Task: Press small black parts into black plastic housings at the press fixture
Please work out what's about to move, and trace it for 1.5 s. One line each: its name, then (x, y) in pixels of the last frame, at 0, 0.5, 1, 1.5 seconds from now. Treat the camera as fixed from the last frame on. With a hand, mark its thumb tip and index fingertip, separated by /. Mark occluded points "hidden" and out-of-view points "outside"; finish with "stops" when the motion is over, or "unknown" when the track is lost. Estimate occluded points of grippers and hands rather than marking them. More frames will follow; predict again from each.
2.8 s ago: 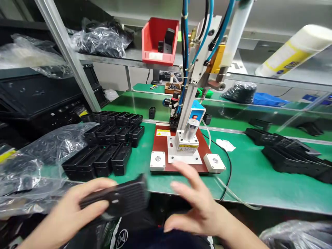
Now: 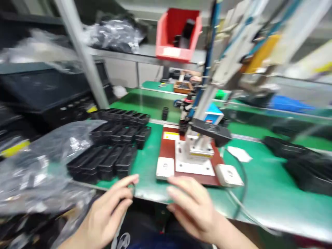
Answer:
left hand: (125, 200)/(130, 198) (189, 177)/(191, 168) (191, 162)/(195, 156) (209, 142)/(215, 126)

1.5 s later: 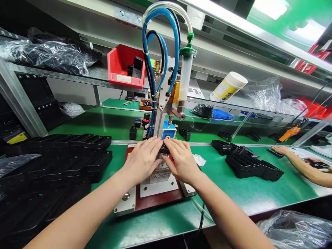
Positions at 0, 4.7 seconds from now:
right hand: (164, 154)/(163, 141) outside/(170, 222)

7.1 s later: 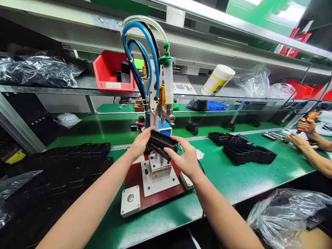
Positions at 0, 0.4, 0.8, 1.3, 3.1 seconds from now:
black plastic housing: (162, 142) (162, 143) (160, 143) (161, 144) (163, 173)
left hand: (151, 129)/(156, 128) (152, 130)/(157, 129) (152, 133)/(156, 132) (150, 133)/(157, 134) (137, 175)/(145, 157)
right hand: (166, 146)/(170, 138) (165, 151)/(169, 141) (164, 146)/(164, 139) (165, 143)/(163, 145) (184, 175)/(172, 161)

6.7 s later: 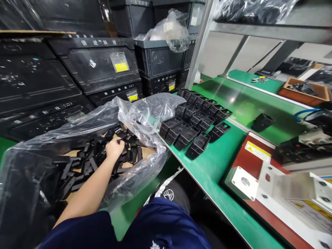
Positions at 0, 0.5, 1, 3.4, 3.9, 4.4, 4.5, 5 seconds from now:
ribbed black plastic plate: hidden (196, 180) outside outside stops
small black ring: hidden hidden hidden hidden hidden (179, 143) (226, 193) outside
left hand: (122, 142)/(121, 140) (181, 158)/(179, 152) outside (140, 123)/(139, 124) (139, 120)/(139, 123) (181, 150)/(183, 149) (225, 198)/(233, 204) outside

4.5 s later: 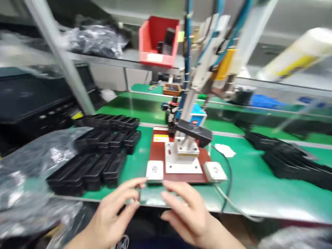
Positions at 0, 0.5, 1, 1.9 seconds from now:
small black ring: (139, 194) (188, 159) (192, 147) (196, 131)
left hand: (135, 202)/(140, 202) (200, 160)/(198, 158) (197, 137)/(200, 129) (167, 167)/(173, 160)
right hand: (176, 212)/(166, 198) (208, 174)/(199, 167) (204, 131)/(202, 135) (232, 170)/(235, 159)

